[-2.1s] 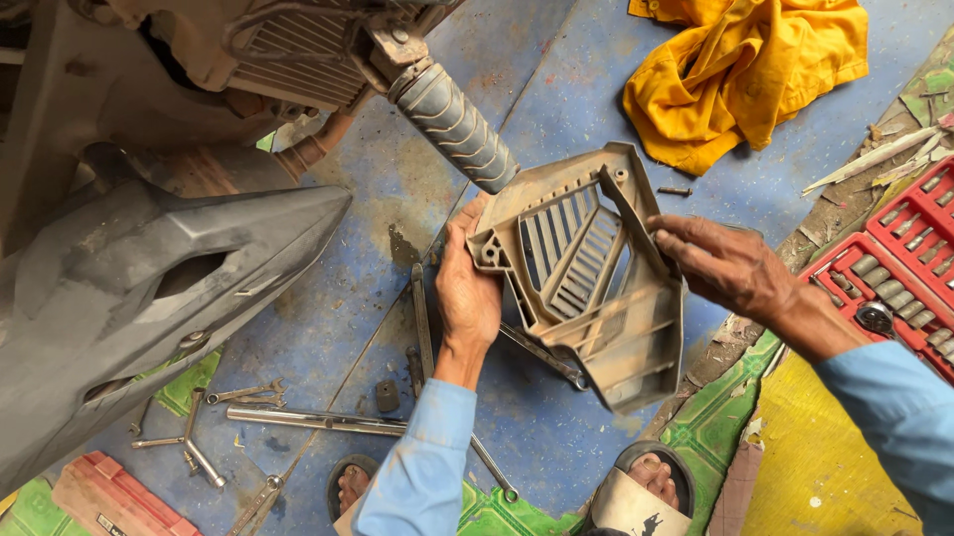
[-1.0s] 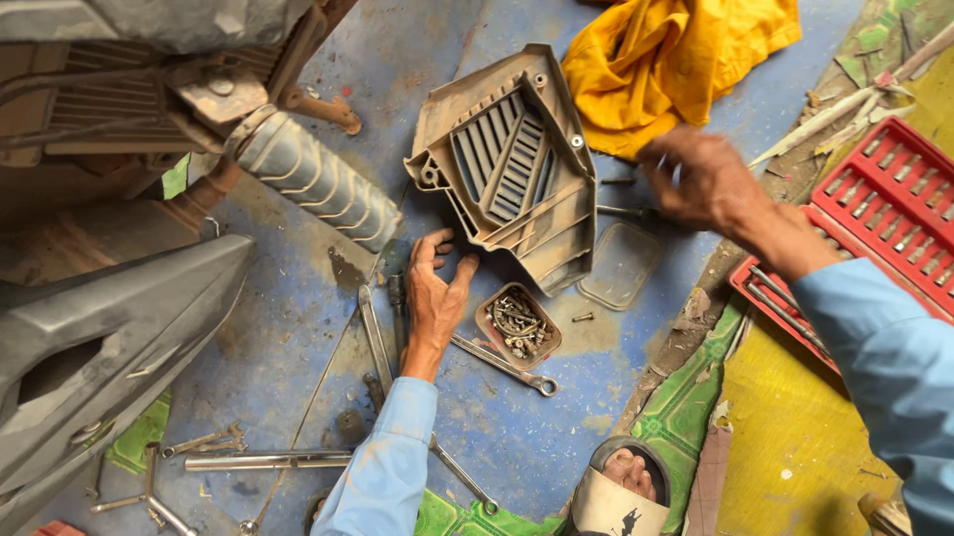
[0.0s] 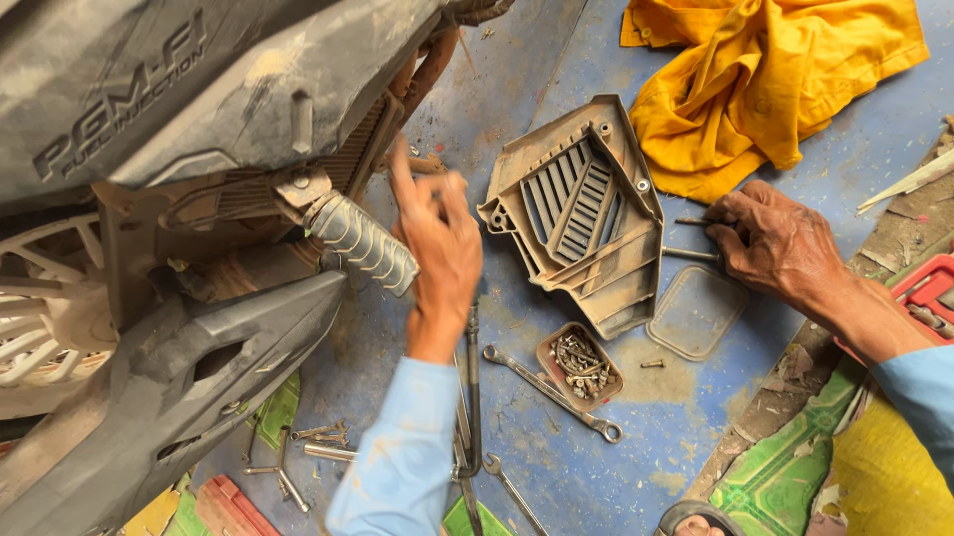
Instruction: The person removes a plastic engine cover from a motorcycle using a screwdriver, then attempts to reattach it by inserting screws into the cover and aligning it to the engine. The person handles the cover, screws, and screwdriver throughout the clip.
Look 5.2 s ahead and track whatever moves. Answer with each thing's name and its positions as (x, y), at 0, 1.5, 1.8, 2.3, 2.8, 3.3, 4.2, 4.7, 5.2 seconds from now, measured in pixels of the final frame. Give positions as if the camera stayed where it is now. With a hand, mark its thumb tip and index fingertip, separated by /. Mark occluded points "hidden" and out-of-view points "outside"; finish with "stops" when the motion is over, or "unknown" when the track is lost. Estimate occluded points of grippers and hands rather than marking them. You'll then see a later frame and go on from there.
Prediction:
left hand: (451, 180)/(398, 141) (394, 84)/(387, 92) (420, 115)/(389, 89) (493, 282)/(474, 246) (502, 313)/(495, 282) (499, 303)/(496, 286) stops
right hand: (715, 232)/(712, 218) (718, 229)/(716, 215) (716, 228)/(716, 214) (710, 232)/(710, 215) (706, 237)/(704, 221) (703, 238)/(699, 222) (704, 236)/(698, 223) (702, 236)/(701, 221) (686, 222)/(693, 214)

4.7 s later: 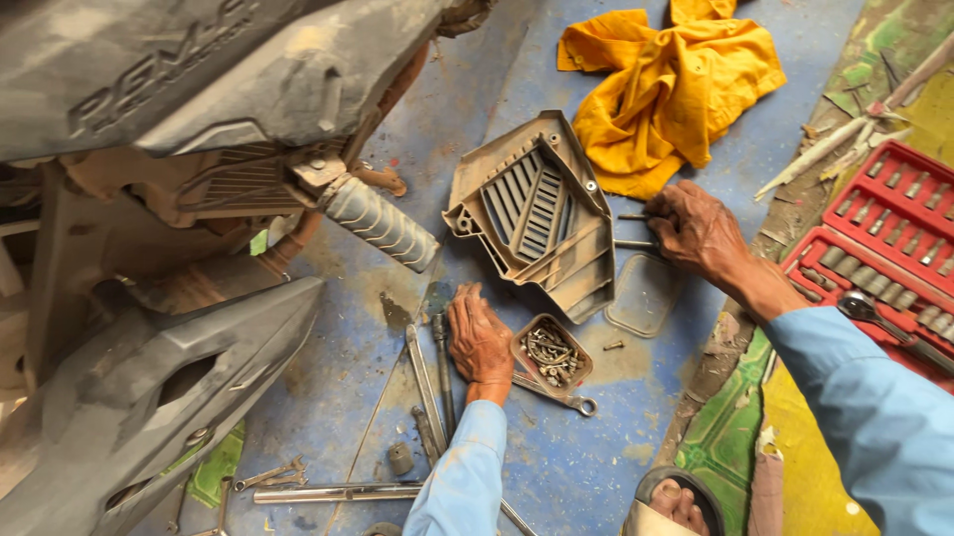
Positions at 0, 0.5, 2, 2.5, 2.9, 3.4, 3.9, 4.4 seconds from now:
long dark screw: (632, 217) (638, 200) (634, 153) (679, 215) (646, 222) (648, 229) (657, 229) (664, 230)
left hand: (483, 299)/(478, 283) (481, 299)/(476, 282) (477, 298)/(471, 280) (481, 299)/(474, 283) (477, 304)/(466, 289) (458, 299)/(446, 286) (290, 247)/(239, 238) (276, 219)/(240, 220)
right hand: (651, 220)/(650, 208) (642, 206)/(647, 199) (636, 157)/(648, 158) (694, 221)/(697, 214) (655, 231)/(662, 227) (655, 244)/(663, 239) (664, 243)/(671, 242) (667, 243)/(677, 241)

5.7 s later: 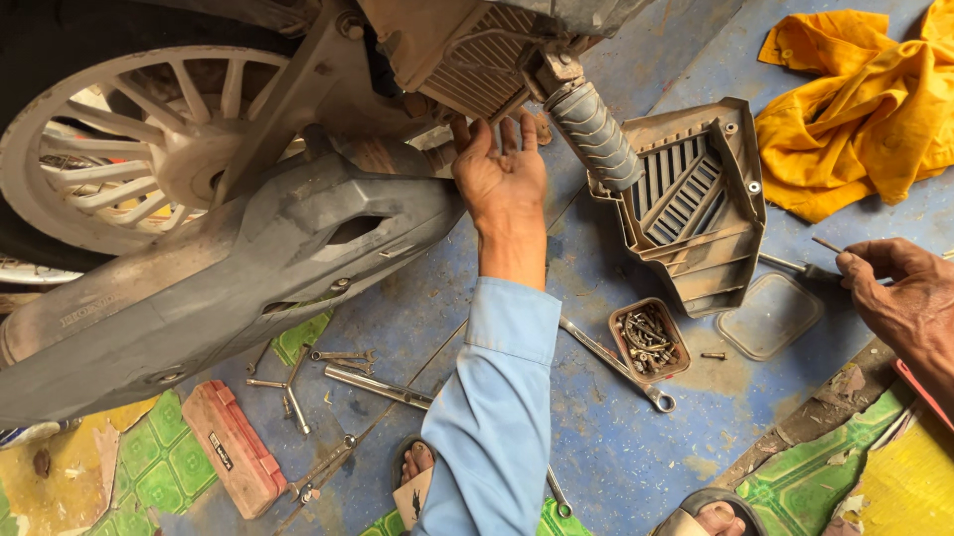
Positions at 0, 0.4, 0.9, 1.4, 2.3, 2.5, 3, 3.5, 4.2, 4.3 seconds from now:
long dark screw: (826, 244) (826, 246) (825, 244) (826, 233) hidden hidden hidden hidden (804, 247) (804, 247)
left hand: (476, 118)/(454, 105) (451, 126)/(476, 116) (448, 115)/(479, 108) (488, 115)/(501, 91) (577, 267)/(561, 249) (568, 281)/(551, 261) (558, 306)/(521, 281) (567, 307)/(522, 271) (615, 263)/(620, 257) (609, 263)/(617, 257)
right hand: (833, 246)/(839, 249) (841, 254)/(849, 257) (841, 248)/(852, 252) (852, 232)/(859, 232) (609, 33)/(609, 20) (624, 27)/(616, 18) (624, 32)/(616, 29) (686, 121)/(681, 108) (718, 268)/(712, 245) (675, 275)/(673, 253)

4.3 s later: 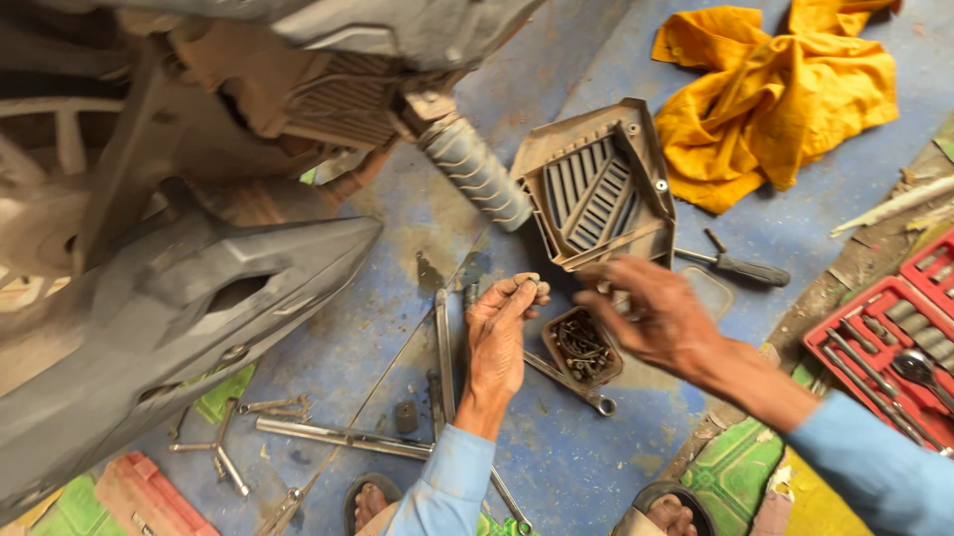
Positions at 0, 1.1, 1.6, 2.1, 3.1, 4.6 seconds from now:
left hand: (526, 289)/(533, 280) (303, 202)/(292, 158) (281, 174)/(299, 147) (284, 176)/(304, 152) (283, 179)/(302, 146) (281, 176)/(302, 142)
right hand: (587, 298)/(583, 277) (332, 167)/(337, 165) (322, 161)/(330, 172) (327, 152)/(327, 176) (332, 156)/(320, 176) (330, 154)/(318, 167)

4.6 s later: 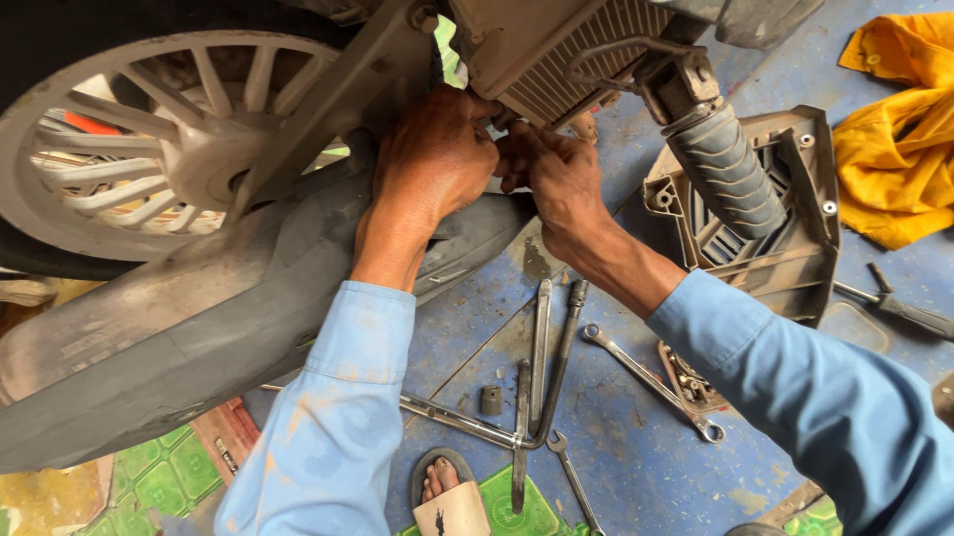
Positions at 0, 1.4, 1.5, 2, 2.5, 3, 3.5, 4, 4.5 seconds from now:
dusty vented plastic engine cover: (748, 217) (748, 217) (748, 217) (804, 280) (827, 426) (781, 300) (760, 289) (840, 354) (837, 347)
left hand: (472, 141)/(493, 108) (768, 271)/(674, 247) (749, 271)/(673, 244) (748, 342)/(716, 305) (769, 430)/(805, 416) (742, 346)/(822, 367) (693, 339)/(731, 353) (523, 148)/(502, 143) (542, 141)/(532, 141)
right hand: (517, 125)/(498, 137) (893, 325)/(877, 320) (891, 328)/(878, 324) outside/(944, 319) outside/(895, 296) outside/(945, 324) (952, 347)/(920, 335) outside outside

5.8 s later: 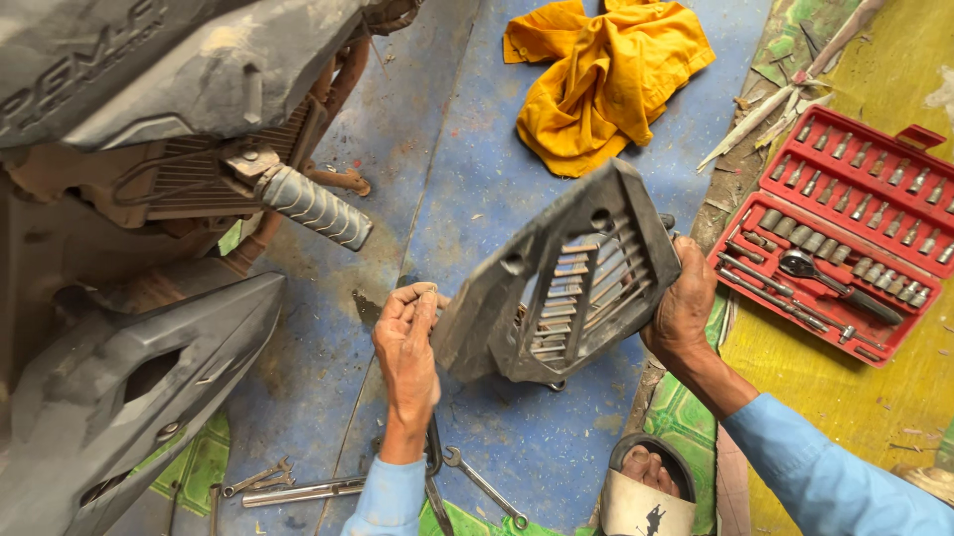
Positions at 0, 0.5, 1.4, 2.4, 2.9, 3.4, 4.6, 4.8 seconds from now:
dusty vented plastic engine cover: (558, 280) (559, 314) (554, 311) (554, 314) (549, 316) (548, 315) (542, 306) (535, 309)
small metal collar washer: hidden (630, 220) (624, 216) (621, 219) (621, 221) (622, 223) (631, 315) (633, 337)
small metal collar washer: (434, 293) (465, 359) hidden (571, 382) (566, 378) (565, 381) hidden hidden
left hand: (428, 295)/(432, 288) (472, 362)/(461, 352) (559, 387)/(552, 377) (571, 397)/(573, 386) (557, 410)/(570, 379) (555, 409)/(567, 382) (554, 382)/(567, 355) (549, 395)/(568, 360)
right hand: (687, 241)/(665, 249) (647, 213)/(635, 225) (645, 202)/(622, 221) (642, 204)/(623, 223) (642, 209)/(623, 229) (642, 211)/(624, 229) (663, 331)/(663, 314) (631, 353)/(638, 334)

